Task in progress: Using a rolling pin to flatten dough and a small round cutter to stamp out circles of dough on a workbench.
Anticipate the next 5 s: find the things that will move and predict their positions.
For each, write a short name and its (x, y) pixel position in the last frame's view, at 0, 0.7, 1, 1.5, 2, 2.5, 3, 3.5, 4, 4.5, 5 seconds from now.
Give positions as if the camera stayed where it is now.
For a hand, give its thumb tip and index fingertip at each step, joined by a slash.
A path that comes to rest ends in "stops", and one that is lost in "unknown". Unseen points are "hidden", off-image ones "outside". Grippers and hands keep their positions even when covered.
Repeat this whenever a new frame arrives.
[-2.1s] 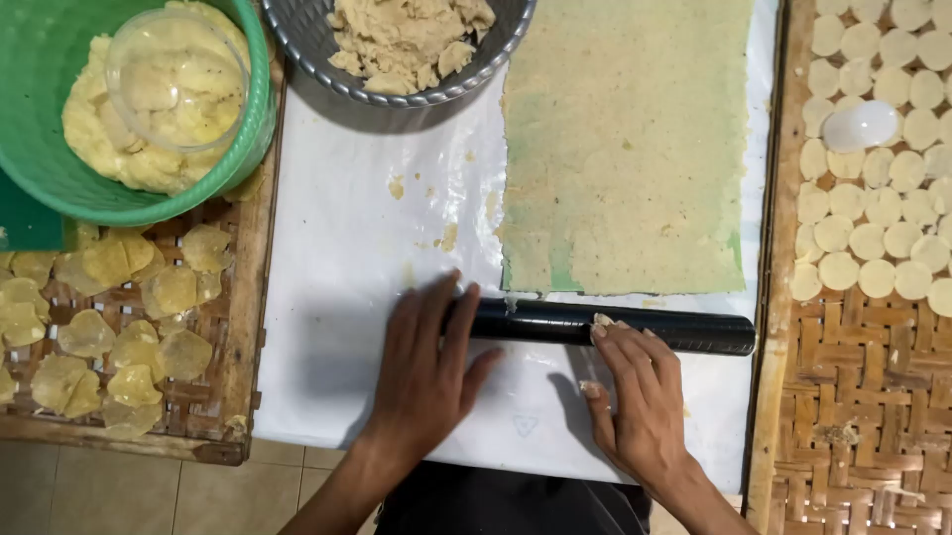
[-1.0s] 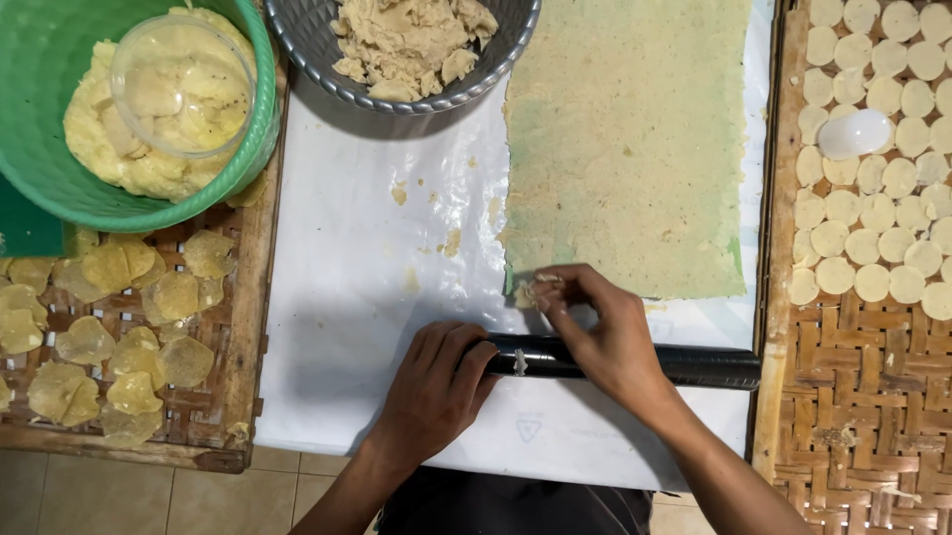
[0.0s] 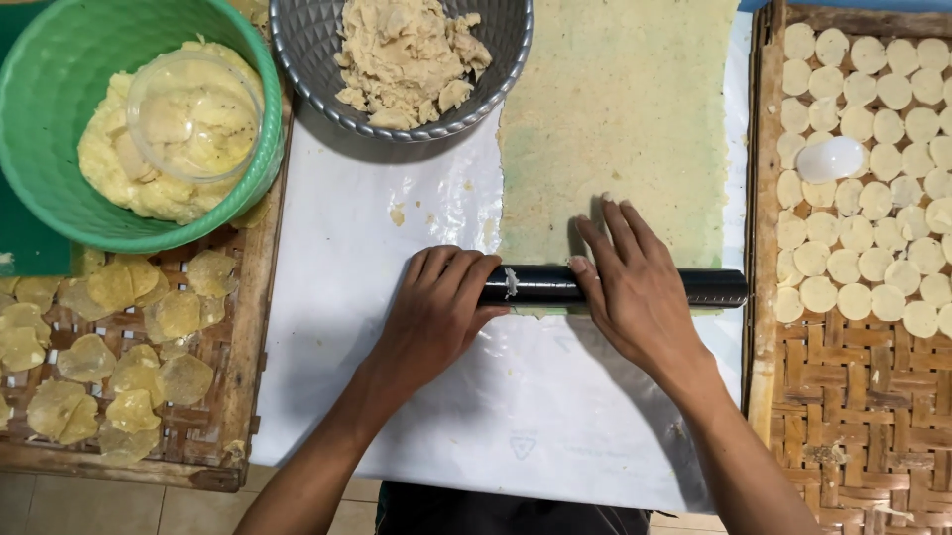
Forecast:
black rolling pin: (592, 285) (603, 291) (602, 335) (599, 377) (600, 377) (611, 378) (624, 321) (625, 247) (616, 311) (641, 351) (624, 216)
left hand: (513, 305)/(502, 251) (535, 365)/(490, 258) (512, 405)/(484, 346) (491, 393)/(485, 359) (488, 395)/(488, 361) (518, 393)/(507, 346) (534, 345)/(528, 293) (543, 227)/(516, 168) (534, 371)/(512, 303) (526, 372)/(519, 326) (541, 248)/(528, 200)
right hand: (573, 255)/(581, 220) (573, 297)/(590, 232) (579, 389)/(596, 328) (564, 362)/(576, 325) (542, 359)/(538, 347) (581, 289)/(574, 271) (631, 275)/(628, 245) (610, 193)/(624, 142) (609, 340)/(632, 282) (620, 362)/(644, 322) (603, 189)/(610, 157)

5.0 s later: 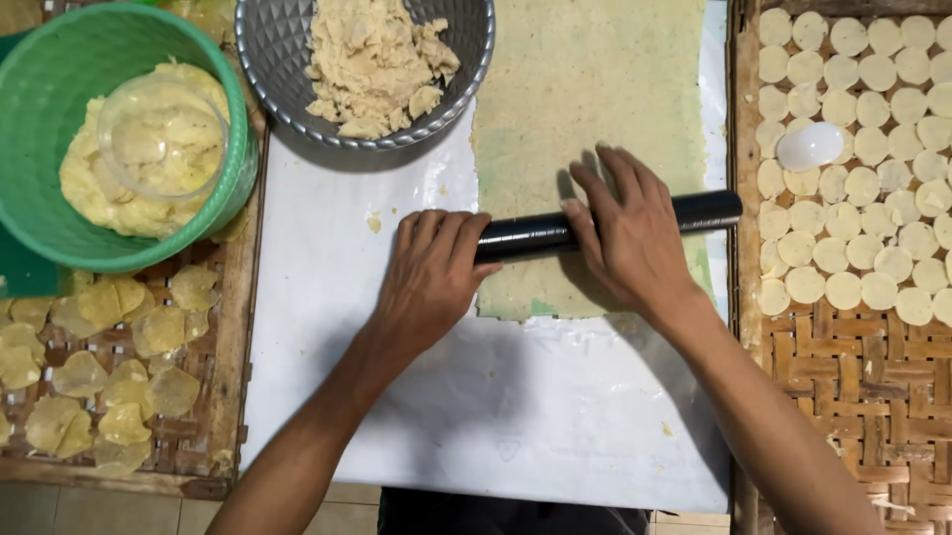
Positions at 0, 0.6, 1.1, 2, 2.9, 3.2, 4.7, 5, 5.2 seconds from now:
black rolling pin: (588, 226) (597, 215) (600, 270) (573, 262) (579, 269) (580, 310) (445, 180) (437, 180) (437, 180)
left hand: (506, 262)/(490, 214) (520, 220)/(479, 165) (498, 308)/(520, 267) (506, 253)/(465, 202) (517, 276)/(474, 221) (535, 384)/(514, 331) (422, 327)/(382, 293) stops
right hand: (565, 200)/(571, 168) (567, 190)/(591, 125) (607, 286)/(607, 222) (563, 240)/(573, 179) (571, 264)/(580, 201) (598, 348)/(615, 288) (492, 353)/(488, 336) (518, 291)/(510, 277) (524, 288)/(518, 266)

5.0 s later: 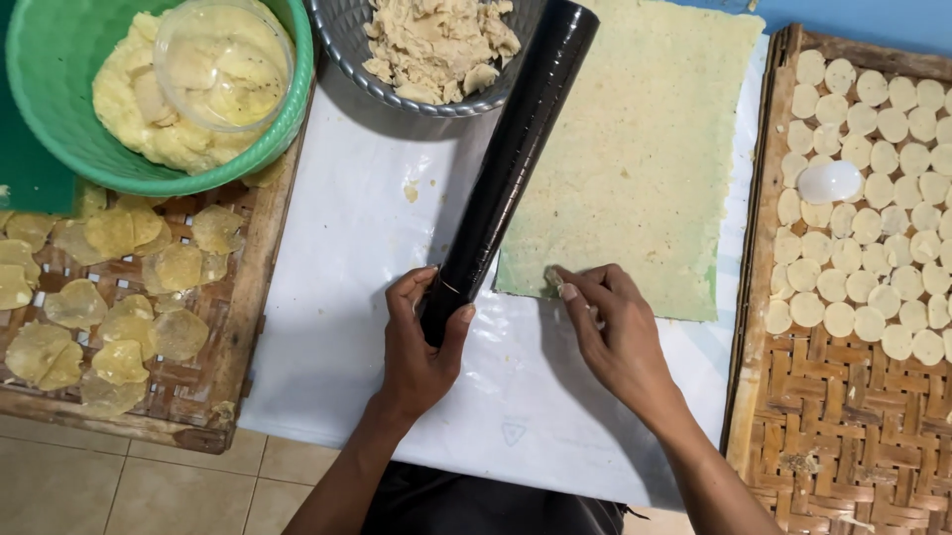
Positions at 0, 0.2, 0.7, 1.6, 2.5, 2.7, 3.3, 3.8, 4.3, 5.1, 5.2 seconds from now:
black rolling pin: (506, 166) (505, 167) (510, 170) (589, 271) (577, 321) (578, 336) (397, 233) (399, 254) stops
left hand: (466, 308)/(430, 272) (467, 308)/(431, 272) (470, 308)/(434, 272) (510, 306)/(513, 273) (530, 350)/(516, 292) (513, 359)/(517, 322) (379, 307)/(352, 276) (516, 244)/(500, 210) (556, 158)/(552, 121) (575, 157)/(561, 98) (579, 151)/(565, 88)
right hand: (566, 286)/(554, 273) (569, 284)/(564, 263) (577, 291)/(574, 285) (590, 338)/(574, 308) (608, 361)/(632, 305) (645, 388)/(680, 356) (596, 320)/(591, 335) (604, 335)/(600, 331) (602, 299)/(584, 289) outside (637, 14)/outside

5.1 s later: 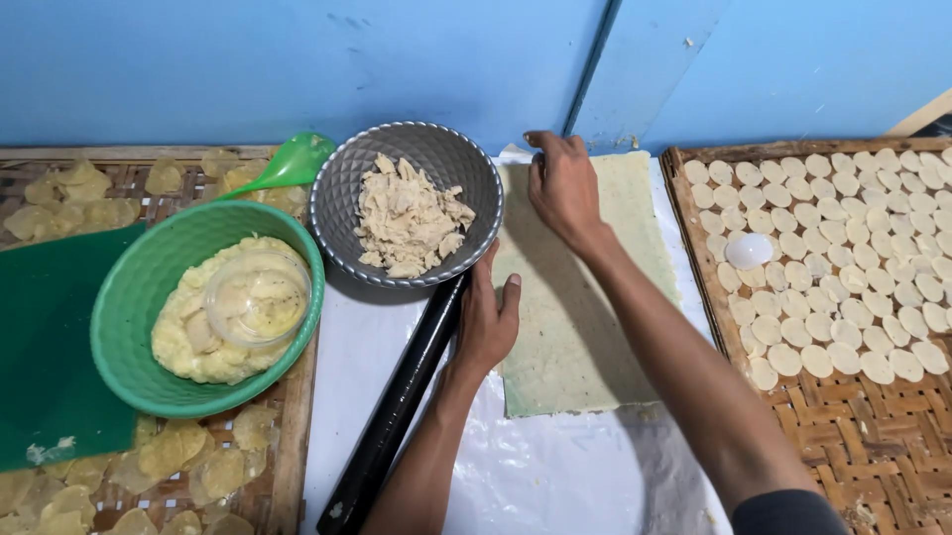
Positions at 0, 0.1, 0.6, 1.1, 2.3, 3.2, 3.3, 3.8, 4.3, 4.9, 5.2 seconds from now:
small white round cutter: (748, 250) (748, 250) (748, 250) (746, 238) (507, 269) (571, 259) (571, 267) (544, 262) (540, 262) (582, 264) (581, 259)
dough sheet on green mat: (582, 282) (582, 282) (621, 378) stops
left hand: (512, 276)/(491, 239) (513, 272)/(492, 233) (513, 275)/(505, 243) (491, 283)/(492, 244) (490, 283)/(496, 258) stops
right hand: (541, 160)/(528, 139) (530, 173)/(516, 147) (551, 254)/(546, 220) (735, 252)/(760, 226) (510, 275)/(526, 262) (563, 265)/(581, 243) (562, 279)/(577, 248) (536, 267)/(552, 251) (535, 269)/(547, 257) (576, 275)/(586, 247) (576, 270)/(587, 242)

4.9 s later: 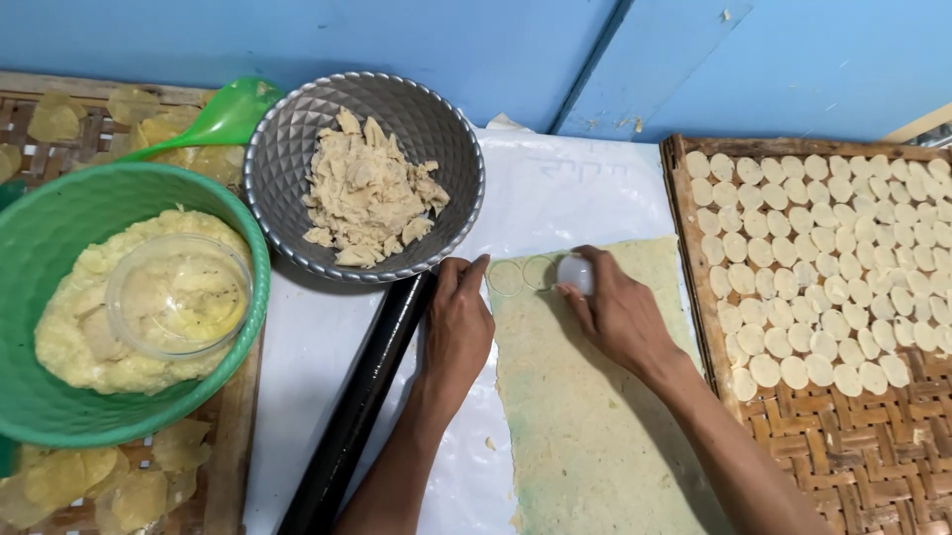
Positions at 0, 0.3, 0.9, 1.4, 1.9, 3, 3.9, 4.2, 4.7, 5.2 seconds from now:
small white round cutter: (576, 275) (576, 270) (562, 269) (566, 266) (605, 261) (597, 257) (629, 255) (627, 255) (670, 262) (667, 259)
right hand: (568, 287)/(580, 255) (569, 282)/(581, 250) (559, 273)/(572, 260) (562, 273)/(570, 252) (599, 271)/(609, 243) (590, 265)/(604, 251) (623, 260)/(642, 252) (626, 259)/(638, 249) (662, 268)/(677, 248) (660, 262)/(685, 250)

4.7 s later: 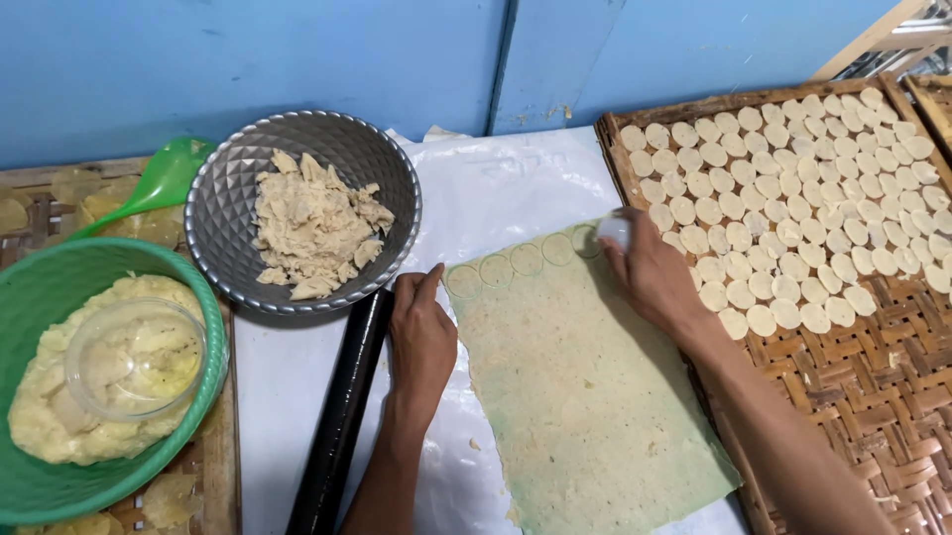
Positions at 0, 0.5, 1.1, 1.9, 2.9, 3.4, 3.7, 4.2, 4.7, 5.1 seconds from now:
small white round cutter: (613, 232) (613, 230) (607, 227) (475, 307) (460, 305) (509, 297) (500, 297) (492, 296) (488, 292) (508, 294)
right hand: (605, 239)/(619, 218) (605, 233)/(630, 218) (601, 233)/(624, 226) (476, 321)/(483, 290) (474, 321)/(476, 293) (510, 307)/(519, 281) (497, 305)/(508, 280) (492, 308)/(505, 282) (486, 301)/(502, 278) (501, 301)/(513, 280)

